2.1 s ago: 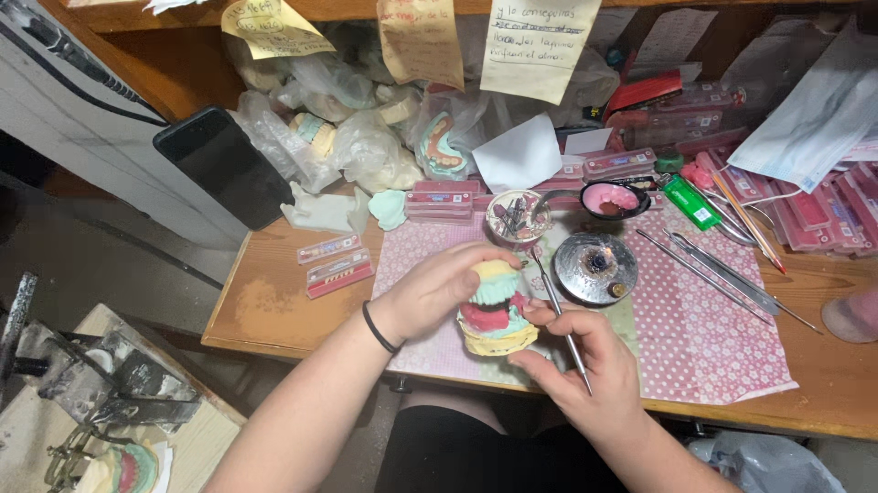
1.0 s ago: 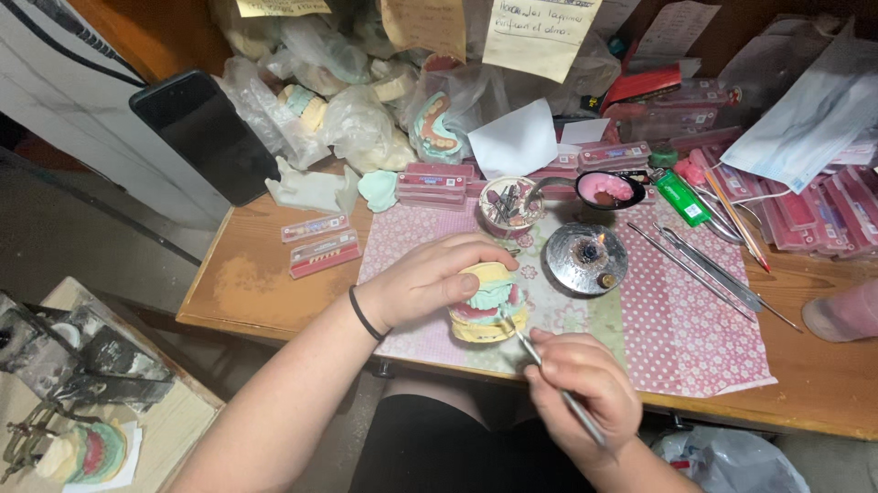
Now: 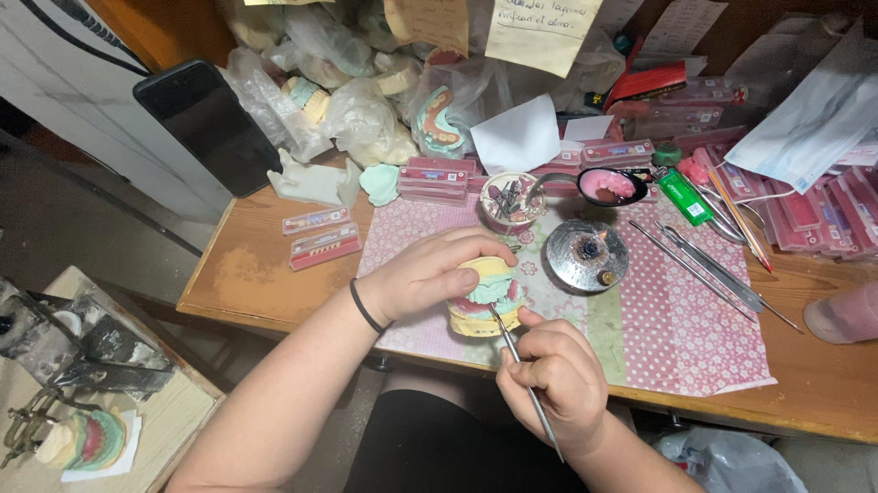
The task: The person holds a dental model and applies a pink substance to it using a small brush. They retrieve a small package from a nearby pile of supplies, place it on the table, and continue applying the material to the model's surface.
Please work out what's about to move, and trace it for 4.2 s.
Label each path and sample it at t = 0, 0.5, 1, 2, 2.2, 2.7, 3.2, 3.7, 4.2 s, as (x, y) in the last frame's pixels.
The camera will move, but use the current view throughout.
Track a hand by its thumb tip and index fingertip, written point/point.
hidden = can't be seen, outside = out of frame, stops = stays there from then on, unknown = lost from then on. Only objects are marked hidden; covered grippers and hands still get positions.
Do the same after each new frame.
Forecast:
metal wax carving tool: (527, 383) (527, 382) (527, 383) (528, 383) (529, 383) (528, 383) (530, 385) (648, 330) (660, 292)
left hand: (478, 277)/(510, 262) (477, 276)/(511, 262) (478, 276)/(510, 263) (478, 276)/(510, 262) (478, 276)/(510, 262) (480, 275)/(511, 262) (478, 275)/(510, 262) (465, 231)/(502, 236) (448, 216)/(484, 204)
right hand: (501, 355)/(523, 377) (501, 354)/(523, 378) (502, 354)/(525, 382) (501, 354)/(528, 379) (502, 352)/(526, 379) (502, 352)/(528, 380) (503, 355)/(527, 381) (608, 304)/(622, 299) (655, 280)/(639, 264)

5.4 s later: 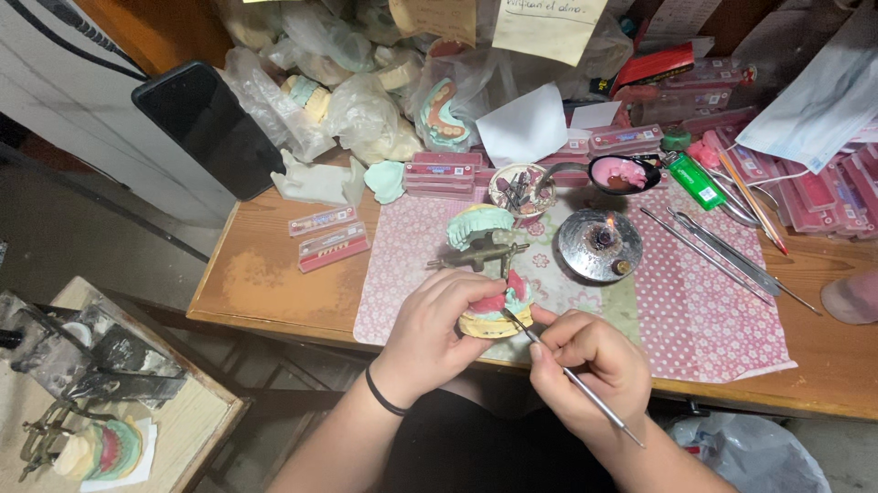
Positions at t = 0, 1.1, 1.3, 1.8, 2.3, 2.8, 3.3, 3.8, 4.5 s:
metal wax carving tool: (572, 377) (545, 380) (543, 380) (538, 385) (544, 389) (583, 335) (558, 385) (541, 387) (541, 383)
right hand: (534, 351)/(559, 373) (516, 352)/(547, 375) (515, 353)/(540, 373) (510, 349)/(533, 372) (510, 349)/(536, 369) (523, 316)/(557, 331) (517, 345)/(548, 369) (511, 350)/(535, 373) (513, 352)/(536, 371)

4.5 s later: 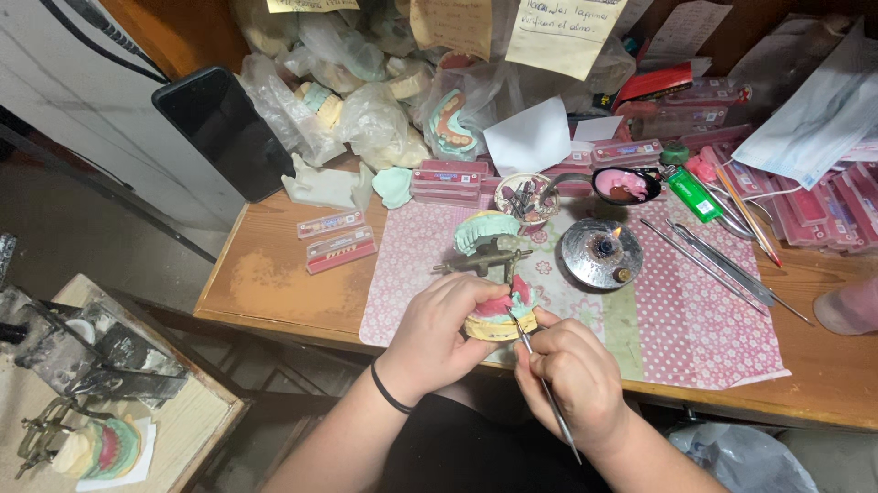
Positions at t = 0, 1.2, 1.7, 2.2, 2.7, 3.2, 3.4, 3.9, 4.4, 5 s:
metal wax carving tool: (545, 385) (550, 385) (543, 387) (562, 372) (555, 272) (589, 288) (547, 304) (535, 295) (554, 312) (727, 172)
left hand: (494, 335)/(503, 296) (503, 331)/(503, 293) (496, 332)/(503, 295) (496, 334)/(502, 294) (500, 335)/(501, 299) (508, 336)/(493, 287) (506, 337)/(482, 294) (509, 335)/(487, 296) (505, 339)/(486, 300) (514, 341)/(488, 294)
right hand: (518, 353)/(540, 373) (522, 359)/(535, 366) (516, 356)/(525, 360) (522, 338)/(544, 347) (517, 292)/(543, 293) (526, 266)/(514, 271) (509, 295)/(514, 290) (512, 286)/(513, 283) (526, 282)/(546, 294) (668, 166)/(719, 157)

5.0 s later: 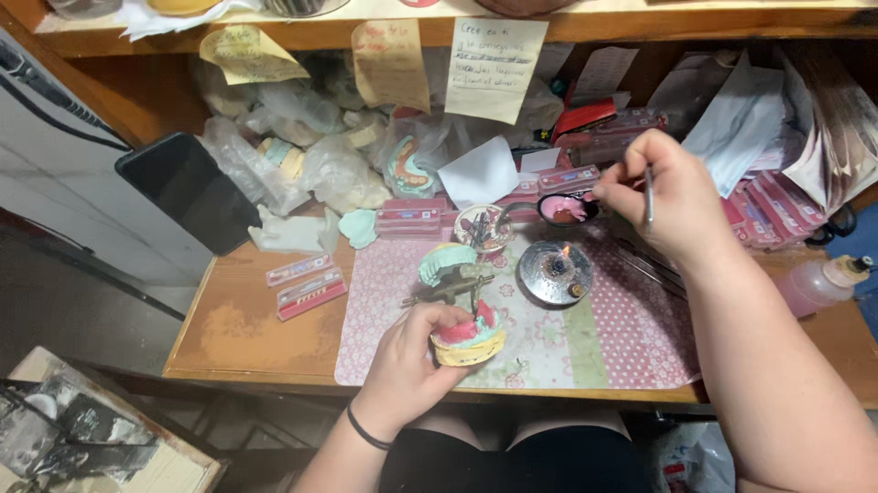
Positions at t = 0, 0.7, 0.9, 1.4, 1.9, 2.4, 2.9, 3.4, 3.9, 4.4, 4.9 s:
metal wax carving tool: (648, 192) (665, 193) (685, 209) (667, 217) (652, 232) (642, 243) (640, 246) (603, 365) (505, 354) (499, 366) (689, 245)
left hand: (483, 364)/(454, 321) (476, 363)/(451, 326) (479, 363)/(452, 324) (480, 362)/(452, 324) (480, 363)/(454, 324) (477, 363)/(458, 320) (479, 363)/(459, 319) (475, 362)/(459, 318) (461, 360)/(459, 320) (469, 358)/(460, 321) (476, 364)/(463, 319)
right hand: (599, 189)/(639, 179) (615, 172)/(651, 177) (629, 183)/(678, 184) (621, 205)/(655, 211) (631, 212)/(645, 209) (636, 232)/(642, 223) (637, 229)/(638, 224) (550, 313)/(584, 326) (481, 334)/(497, 345) (491, 340)/(495, 340) (629, 207)/(664, 205)

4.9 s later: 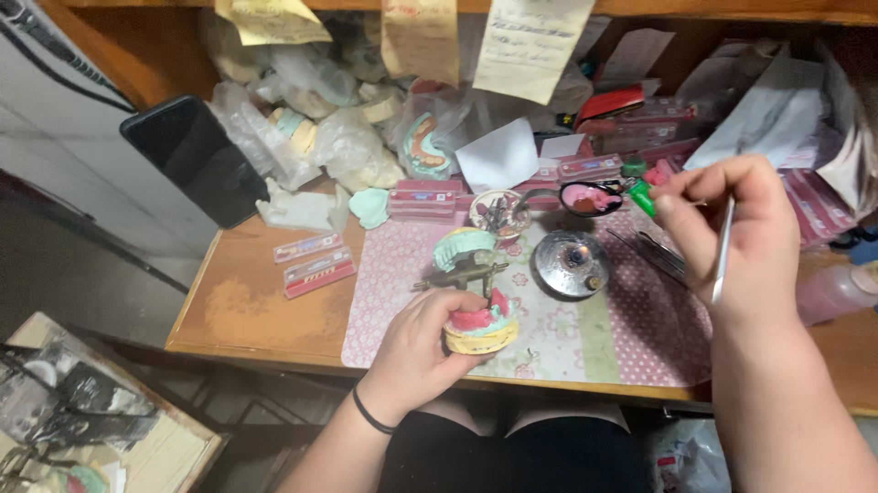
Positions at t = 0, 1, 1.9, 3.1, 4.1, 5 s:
metal wax carving tool: (724, 242) (567, 357) (564, 361) (568, 352) (569, 341) (570, 334)
right hand: (661, 200)/(701, 198) (530, 342)/(546, 347) (520, 346)/(545, 360) (522, 341)/(549, 348) (539, 338)/(536, 336) (534, 329)/(535, 336)

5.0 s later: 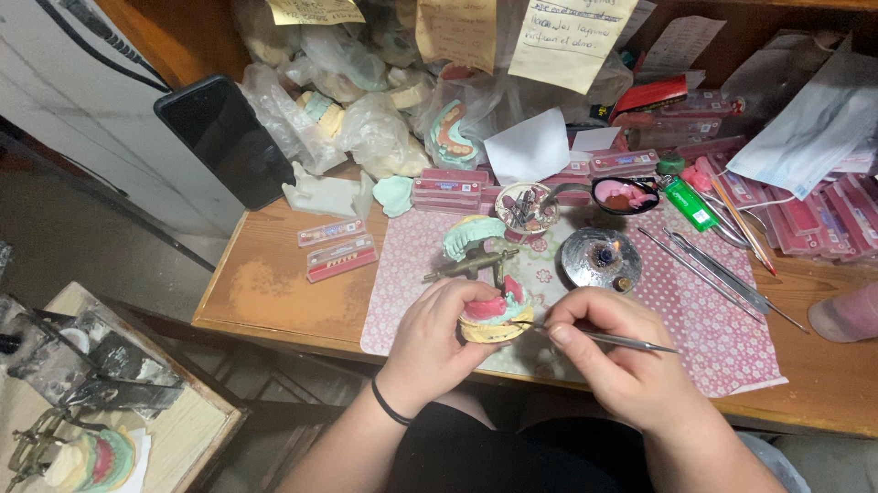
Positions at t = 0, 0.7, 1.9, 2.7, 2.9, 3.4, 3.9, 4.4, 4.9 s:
metal wax carving tool: (595, 337) (612, 358) (726, 217) (771, 193) (698, 257) (663, 281) (657, 291) stops
left hand: (506, 338)/(492, 299) (506, 340)/(492, 297) (500, 334)/(483, 300) (502, 334)/(485, 302) (498, 330)/(484, 293) (424, 316)/(394, 331) (316, 274)/(321, 257) (325, 294)/(329, 284) (354, 275)/(351, 264)
right hand: (557, 329)/(557, 336) (573, 347)/(571, 354) (674, 235)/(689, 235) (755, 232)/(725, 167) (719, 275)/(702, 265) (684, 291)/(680, 285) (680, 322)/(681, 310) (340, 373)/(364, 317) (339, 358)/(371, 311)

